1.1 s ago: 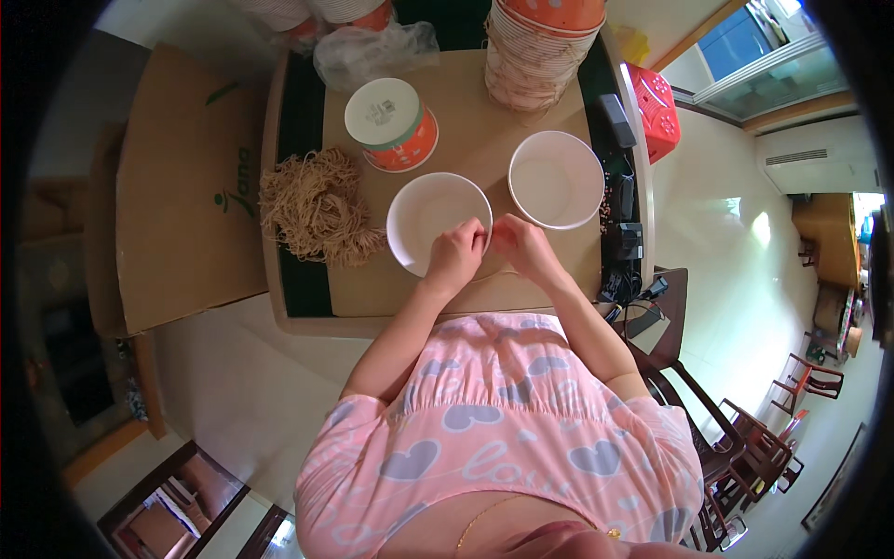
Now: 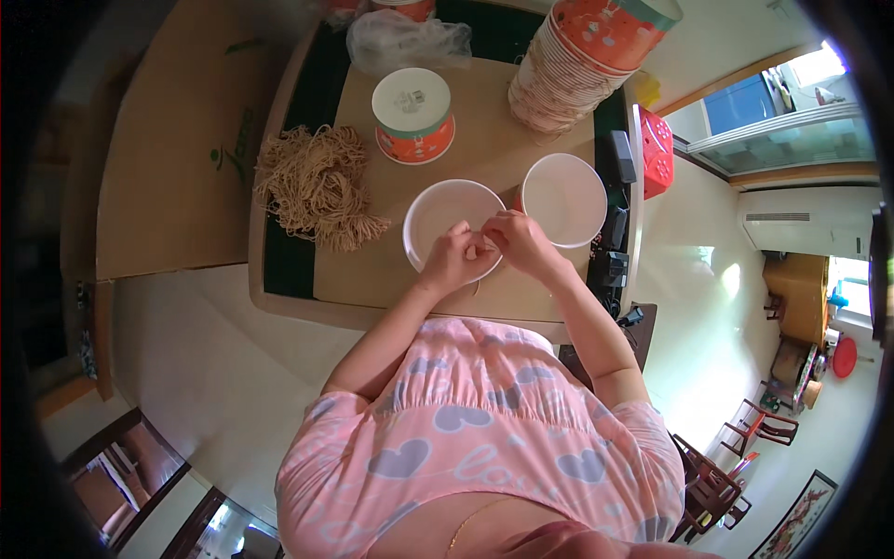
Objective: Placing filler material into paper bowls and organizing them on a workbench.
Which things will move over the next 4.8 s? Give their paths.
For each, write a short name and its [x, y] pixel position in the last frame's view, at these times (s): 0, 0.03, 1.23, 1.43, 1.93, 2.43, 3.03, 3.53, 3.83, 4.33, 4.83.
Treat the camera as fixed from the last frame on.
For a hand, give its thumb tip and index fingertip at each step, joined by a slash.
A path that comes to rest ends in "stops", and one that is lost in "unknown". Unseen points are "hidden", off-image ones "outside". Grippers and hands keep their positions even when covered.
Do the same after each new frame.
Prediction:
left hand: [488, 247]/[483, 248] [490, 249]/[485, 249] [481, 234]/[485, 237] [481, 238]/[485, 238] [478, 238]/[481, 235] [454, 243]/[452, 242] [465, 246]/[464, 240] [461, 243]/[461, 242] [469, 248]/[470, 237] [466, 249]/[465, 239] [461, 241]/[461, 243]
right hand: [491, 237]/[489, 234] [491, 236]/[489, 232] [499, 240]/[494, 227] [495, 239]/[494, 234] [492, 239]/[494, 237] [480, 250]/[483, 241] stops

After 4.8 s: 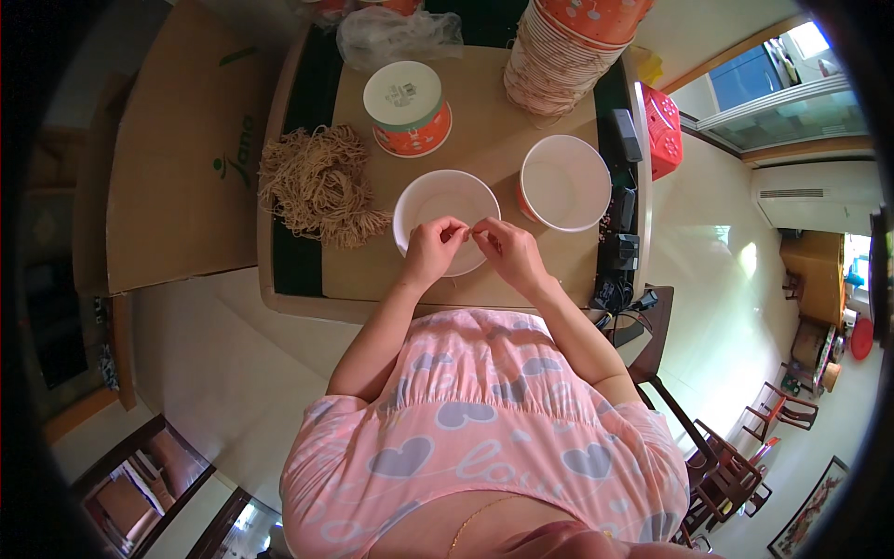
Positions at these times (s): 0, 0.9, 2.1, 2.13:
tan twine strand: [469, 231] [469, 228] [441, 226] [434, 220]
left hand: [464, 230]/[464, 232] [460, 223]/[458, 224] [440, 193]/[449, 203] [426, 190]/[436, 199]
right hand: [480, 238]/[479, 232] [479, 238]/[480, 234] [489, 238]/[494, 222] [489, 233]/[494, 219]

